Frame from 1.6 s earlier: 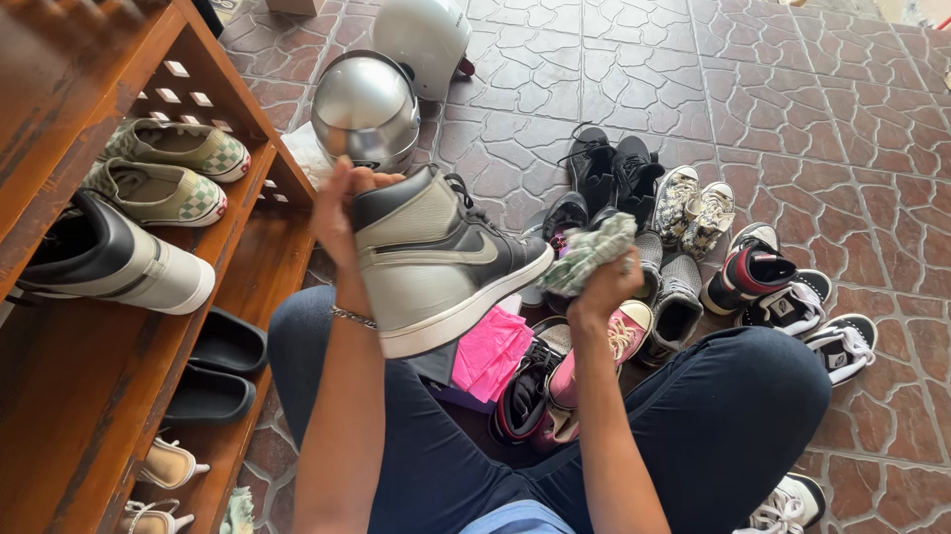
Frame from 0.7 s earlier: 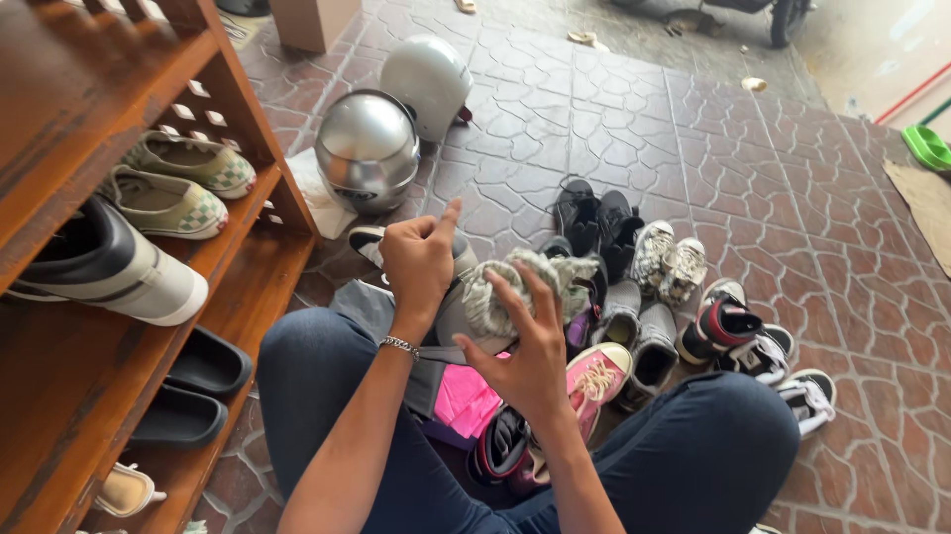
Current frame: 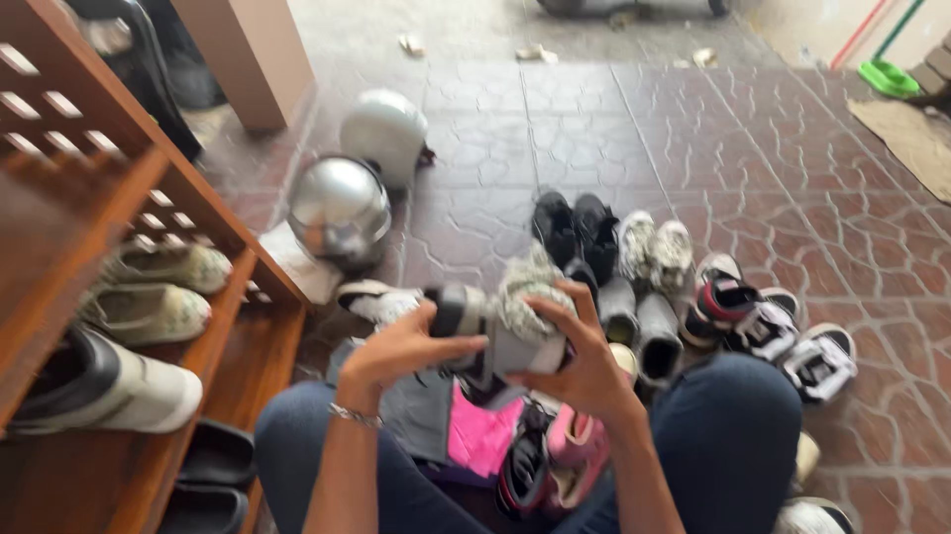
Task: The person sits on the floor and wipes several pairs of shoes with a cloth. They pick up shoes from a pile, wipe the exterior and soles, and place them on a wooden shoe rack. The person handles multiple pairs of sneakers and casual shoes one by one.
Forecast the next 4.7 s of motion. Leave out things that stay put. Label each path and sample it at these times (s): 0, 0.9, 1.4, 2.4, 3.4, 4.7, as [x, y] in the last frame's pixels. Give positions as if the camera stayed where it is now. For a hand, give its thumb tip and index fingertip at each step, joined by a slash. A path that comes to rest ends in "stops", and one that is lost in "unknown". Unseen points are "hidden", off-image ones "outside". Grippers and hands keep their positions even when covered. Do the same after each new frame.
grey and black high-top sneaker: [498, 332] [519, 381] [475, 319] [416, 246] [518, 324] [477, 370]
green and white checked cloth: [529, 291] [561, 297] [509, 265] [554, 309] [586, 315] [541, 325]
left hand: [480, 344]/[473, 343] [543, 317]/[517, 348] [458, 276]/[469, 280] [334, 252]/[364, 238] [505, 316]/[517, 314] [519, 353]/[501, 364]
right hand: [512, 381]/[526, 299] [598, 270]/[607, 267] [517, 309]/[523, 271] [572, 313]/[578, 302] [605, 285]/[604, 294] [534, 321]/[540, 309]

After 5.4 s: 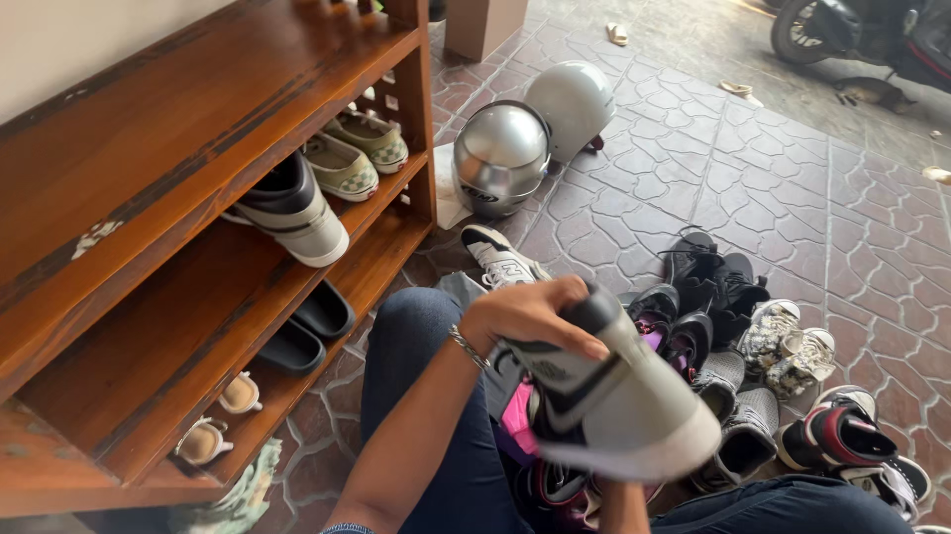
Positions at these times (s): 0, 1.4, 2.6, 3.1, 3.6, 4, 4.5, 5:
grey and black high-top sneaker: [612, 392] [280, 287] [270, 251] [239, 252] [239, 252] hidden hidden hidden
green and white checked cloth: hidden [441, 352] [314, 331] [392, 349] [507, 392] [761, 520] outside outside
left hand: [603, 361]/[592, 356] [361, 302]/[330, 280] [275, 253]/[246, 228] [276, 271]/[229, 235] [575, 311]/[578, 280] [756, 365]/[753, 356] [818, 401]/[814, 401] [856, 467]/[852, 471]
right hand: [627, 386]/[611, 372] [374, 281]/[360, 276] [287, 319]/[275, 298] [396, 330]/[389, 309] [518, 356]/[521, 345] [758, 445]/[760, 449] outside outside

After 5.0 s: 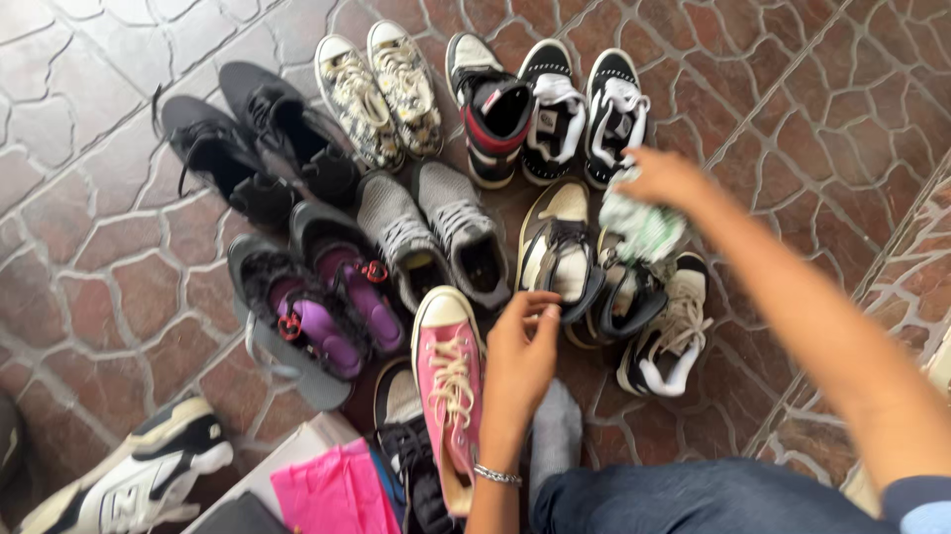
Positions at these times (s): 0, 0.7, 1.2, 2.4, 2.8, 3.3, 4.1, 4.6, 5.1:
green and white checked cloth: [642, 224] [646, 330] [567, 490] [428, 367] [427, 505] [435, 392] [416, 424] [441, 415] [496, 315]
black sneaker with white stripe and studs: [614, 116] [633, 192] [386, 344] [418, 492] [371, 422] [418, 469] [405, 477] [427, 465] [441, 457]
left hand: [554, 310]/[555, 302] [594, 235]/[591, 225] [486, 359]/[458, 386] [406, 503]/[398, 515] [370, 448]/[386, 476] [403, 468]/[397, 530] [321, 471]/[363, 511] [351, 461]/[383, 505] [354, 465]/[383, 496]
right hand: [616, 190]/[628, 149] [606, 264]/[637, 239] [501, 435]/[492, 431] [388, 336]/[406, 331] [391, 458]/[406, 445] [396, 340]/[420, 343] [409, 475]/[430, 455] [418, 413]/[442, 411] [477, 286]/[505, 298]

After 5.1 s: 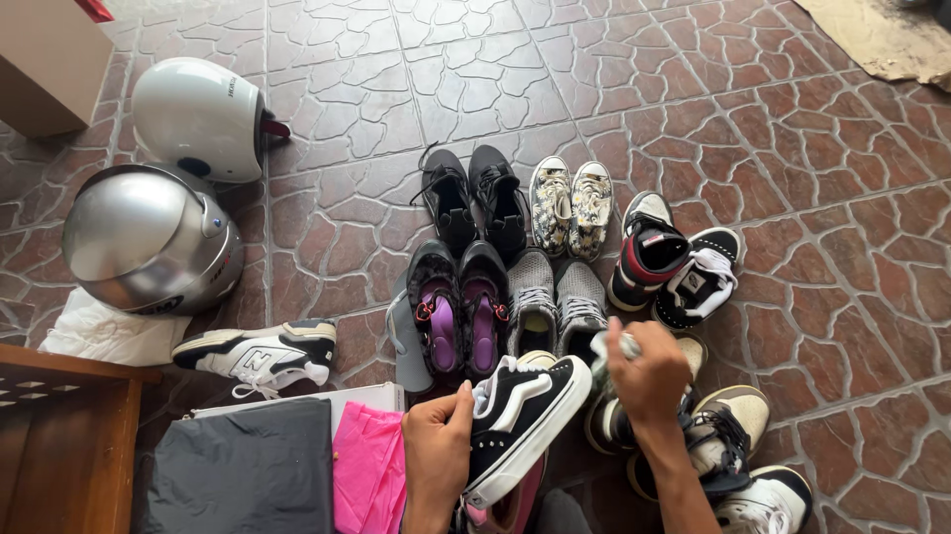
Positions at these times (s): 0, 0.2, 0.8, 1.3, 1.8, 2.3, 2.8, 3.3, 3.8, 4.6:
green and white checked cloth: [612, 352] [544, 363] [534, 415] [579, 364] [546, 386] [576, 377] [549, 422] [571, 389] [567, 410] [567, 424]
black sneaker with white stripe and studs: [520, 421] [504, 425] [501, 413] [514, 415] [511, 430] [529, 428] [515, 439] [525, 433] [515, 429] [525, 444]
left hand: [468, 379]/[466, 419] [466, 379]/[471, 417] [454, 370]/[449, 412] [459, 376]/[448, 423] [483, 377]/[477, 412] [488, 380]/[489, 422] [490, 384]/[492, 409] [488, 385]/[489, 414] [473, 381]/[474, 420] [486, 393]/[482, 434]
right hand: [613, 321]/[625, 345] [530, 368]/[550, 367] [511, 399]/[530, 410] [586, 323]/[603, 335] [519, 376]/[539, 389] [556, 373]/[569, 369] [522, 445]/[525, 404] [548, 381]/[557, 376] [568, 445]/[545, 405] [558, 448]/[557, 424]

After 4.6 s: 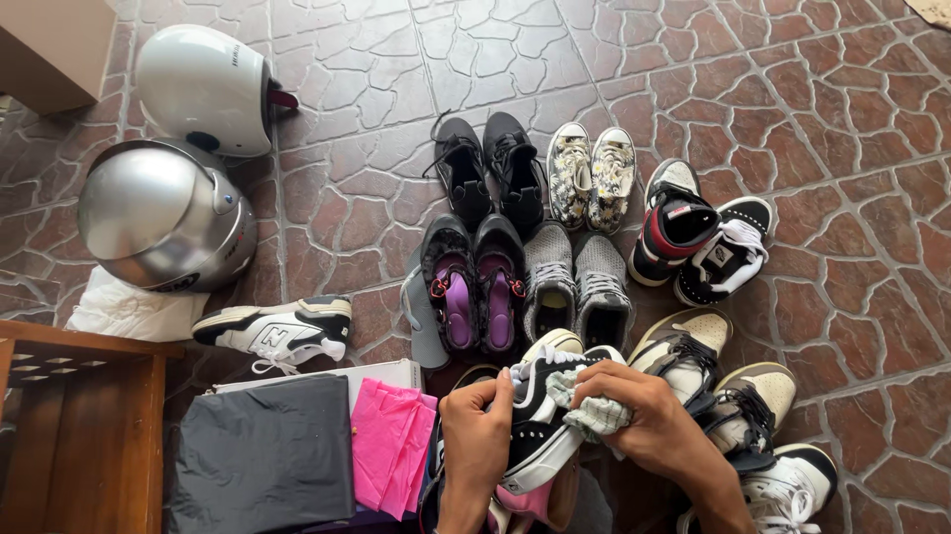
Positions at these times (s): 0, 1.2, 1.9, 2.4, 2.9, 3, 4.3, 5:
green and white checked cloth: [588, 403] [597, 412] [609, 361] [603, 401] [605, 375] [607, 364] [525, 467] [588, 349]
black sneaker with white stripe and studs: [544, 421] [554, 410] [566, 420] [558, 420] [574, 423] [583, 417] [552, 395] [569, 422]
left hand: [505, 370]/[501, 410] [519, 367]/[522, 398] [537, 379]/[535, 410] [530, 373]/[530, 411] [552, 380]/[546, 411] [568, 388]/[566, 413] [488, 369]/[487, 407] [525, 385]/[519, 423]
right hand: [578, 426]/[578, 403] [578, 416]/[580, 386] [613, 376]/[604, 348] [598, 414]/[590, 377] [625, 393]/[607, 362] [618, 379]/[610, 352] [509, 492]/[516, 455] [578, 359]/[598, 343]

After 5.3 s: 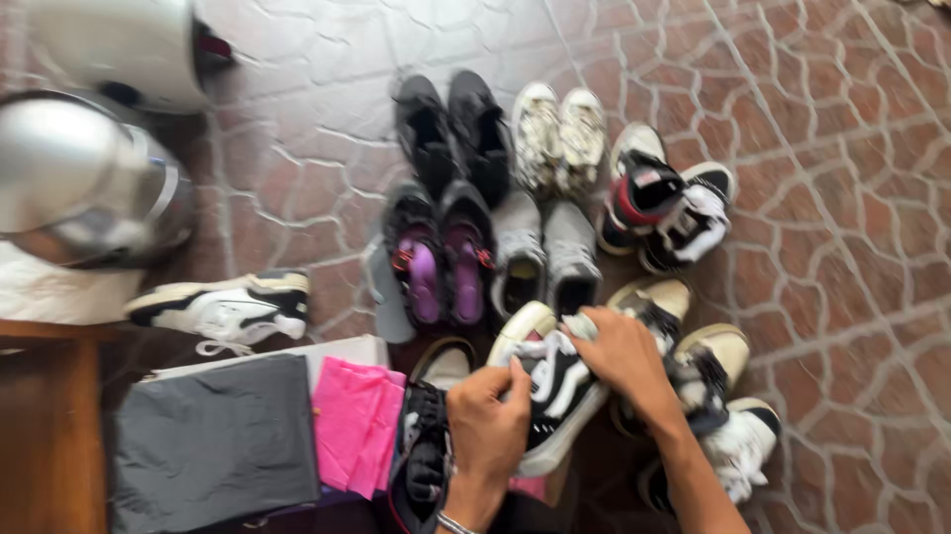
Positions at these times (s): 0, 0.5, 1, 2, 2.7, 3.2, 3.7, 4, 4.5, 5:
green and white checked cloth: [580, 326] [633, 362] [560, 380] [600, 393] [582, 384] [586, 355] [546, 377] [578, 354] [560, 379] [583, 370]
black sneaker with white stripe and studs: [554, 395] [561, 397] [539, 402] [553, 407] [553, 405] [556, 403] [540, 410] [554, 402] [539, 409] [550, 410]
right hand: [563, 327]/[581, 325] [616, 338]/[629, 340] [562, 415]/[541, 388] [599, 400]/[600, 372] [574, 383]/[565, 356] [568, 369]/[562, 346] [561, 408]/[542, 383] [579, 360]/[564, 347] [564, 401]/[554, 385] [560, 370]/[555, 357]

